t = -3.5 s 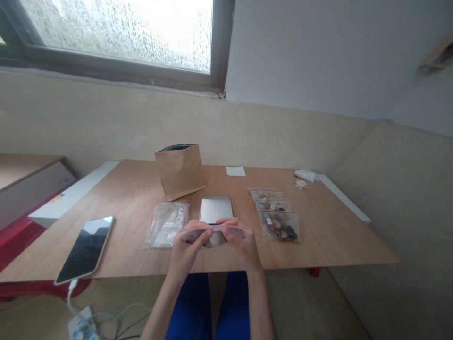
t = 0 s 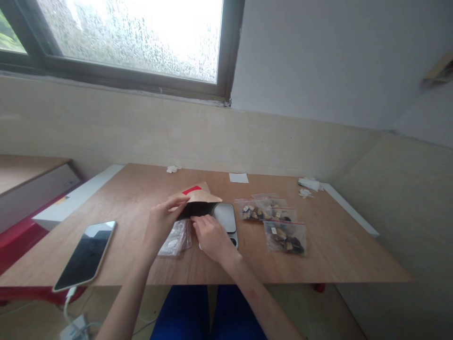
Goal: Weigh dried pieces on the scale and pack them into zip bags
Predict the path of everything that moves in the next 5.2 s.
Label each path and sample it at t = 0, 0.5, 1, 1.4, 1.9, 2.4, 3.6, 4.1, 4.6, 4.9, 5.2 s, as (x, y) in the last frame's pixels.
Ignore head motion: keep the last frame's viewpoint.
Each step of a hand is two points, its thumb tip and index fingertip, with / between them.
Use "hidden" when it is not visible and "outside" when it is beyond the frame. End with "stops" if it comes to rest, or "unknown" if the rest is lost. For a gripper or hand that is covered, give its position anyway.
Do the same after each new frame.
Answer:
handful of tan dried slices: hidden hidden hidden hidden (230, 229) (220, 212) (226, 220) stops
left hand: (187, 203)/(189, 201) (196, 222)/(203, 215) (196, 217)/(201, 211) (195, 215)/(201, 208) (186, 207)/(190, 201) (178, 205)/(181, 200) (183, 210)/(186, 205) (186, 220)/(191, 212) (189, 220)/(194, 213) (188, 217)/(192, 210) (189, 216)/(193, 210)

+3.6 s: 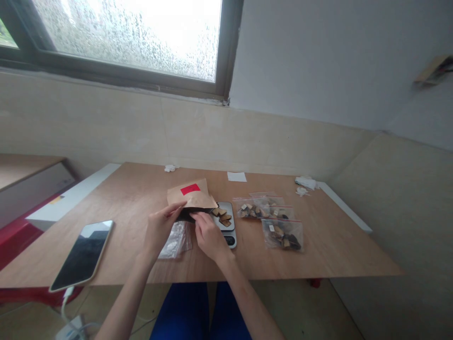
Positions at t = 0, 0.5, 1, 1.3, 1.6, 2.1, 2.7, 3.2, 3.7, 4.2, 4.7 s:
handful of brown dried slices: hidden hidden hidden hidden hidden hidden (199, 228) (198, 224) (200, 220) (201, 217) (202, 216)
left hand: (181, 209)/(185, 204) (185, 219)/(190, 211) (188, 219)/(193, 212) (187, 216)/(191, 209) (188, 215)/(192, 209) (188, 214)/(191, 209) (186, 214)/(191, 209) (186, 215)/(191, 209) (187, 214)/(192, 209) (187, 211)/(191, 206) (188, 209)/(192, 204)

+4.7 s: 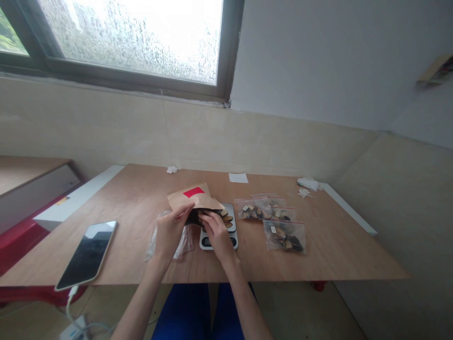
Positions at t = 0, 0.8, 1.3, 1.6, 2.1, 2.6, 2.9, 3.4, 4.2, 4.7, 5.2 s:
brown kraft pouch with red label: (194, 201) (183, 196) (187, 198) (188, 199) (188, 199) (189, 201) (190, 200) (190, 201) stops
handful of brown dried slices: (203, 217) (220, 219) (214, 220) (209, 219) stops
left hand: (190, 210)/(194, 205) (167, 203)/(168, 197) (171, 205)/(173, 200) (173, 206)/(175, 201) (173, 207)/(175, 201) (176, 208)/(176, 202) (176, 209)/(176, 203) (176, 210)/(178, 205) (177, 217)/(179, 212) (179, 218)/(181, 213) (172, 211)/(173, 207)
right hand: (205, 222)/(196, 215) (222, 219)/(219, 213) (222, 218)/(215, 212) (218, 219)/(213, 213) (230, 211)/(229, 208) (226, 246)/(217, 238) (221, 244)/(216, 241) (220, 223)/(218, 223) (187, 221)/(181, 211) (186, 226)/(177, 221) (214, 228)/(214, 219)

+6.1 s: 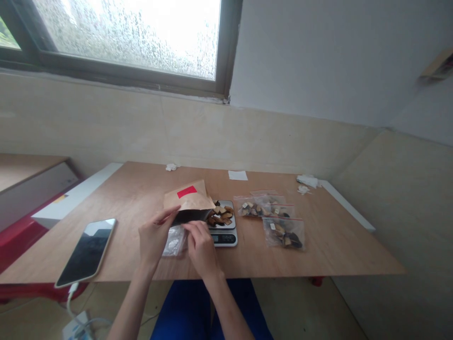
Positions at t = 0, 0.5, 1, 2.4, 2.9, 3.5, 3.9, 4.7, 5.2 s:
brown kraft pouch with red label: (189, 200) (187, 201) (188, 203) (183, 176) stops
clear zip bag with red seal: hidden hidden hidden (173, 229) (173, 229) (173, 229) (173, 229) (173, 229) (192, 222)
left hand: (177, 213)/(178, 207) (175, 218)/(176, 212) (177, 220)/(179, 214) (165, 165)/(149, 155) (207, 226)/(212, 223) (201, 242)/(206, 240) (192, 238)/(195, 236) (186, 230)/(183, 233) (200, 233)/(196, 223)
right hand: (193, 232)/(180, 226) (174, 214)/(174, 204) (178, 217)/(174, 204) (244, 222)/(241, 220) (242, 225)/(240, 225) (234, 227)/(228, 227) (228, 230)/(222, 228) (234, 227)/(226, 225) (203, 231)/(203, 225)

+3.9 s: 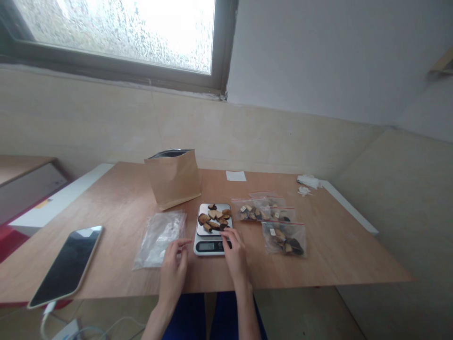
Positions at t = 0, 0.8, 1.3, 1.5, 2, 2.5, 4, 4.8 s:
clear zip bag with red seal: (162, 238) (164, 237) (184, 231) (185, 232) (158, 225) (155, 227) (172, 230) (172, 230)
narrow dark dried piece: hidden hidden hidden hidden hidden hidden (241, 228) (249, 236)
left hand: (185, 246)/(189, 243) (179, 236)/(176, 240) (193, 242)/(190, 230) (182, 240)/(181, 228) (150, 238)/(149, 228) (146, 241)/(146, 231) (172, 252)/(171, 236) (173, 252)/(170, 236)
right hand: (225, 235)/(219, 234) (230, 233)/(222, 231) (197, 240)/(197, 232) (204, 237)/(202, 232) (226, 234)/(220, 230) (208, 230)/(209, 225) (241, 229)/(239, 222) (210, 204)/(204, 204)

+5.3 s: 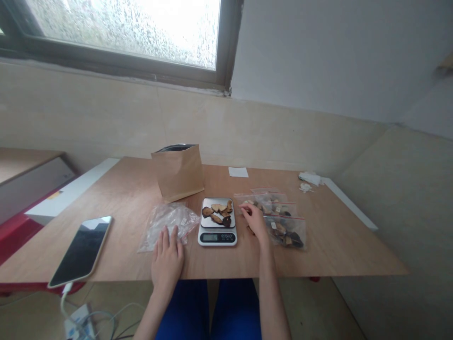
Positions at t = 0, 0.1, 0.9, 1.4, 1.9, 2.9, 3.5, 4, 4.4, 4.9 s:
clear zip bag with red seal: (177, 222) (177, 222) (177, 222) (177, 222) (182, 218) (187, 216) (191, 218) (190, 221) stops
small dark dried piece: (245, 210) (248, 216) (250, 219) stops
narrow dark dried piece: (251, 230) (251, 230) (237, 217) (229, 214) hidden hidden hidden hidden hidden hidden
tan dried slice: hidden hidden hidden hidden hidden hidden (228, 209) (229, 210) (190, 220) (190, 222)
left hand: (178, 243)/(176, 228) (178, 243)/(176, 227) (178, 243)/(175, 227) (178, 243)/(176, 228) (182, 236)/(183, 220) (175, 217)/(176, 208) (183, 212)/(186, 209) (184, 212)/(189, 215) (183, 213)/(188, 223) (183, 213)/(188, 221)
right hand: (243, 208)/(238, 207) (248, 214)/(243, 214) (235, 217)/(232, 213) (235, 215)/(230, 212) (203, 231)/(200, 226) (222, 226)/(219, 220) (229, 227)/(226, 225) (231, 213)/(230, 211) (217, 208)/(212, 205) (215, 221)/(212, 214)

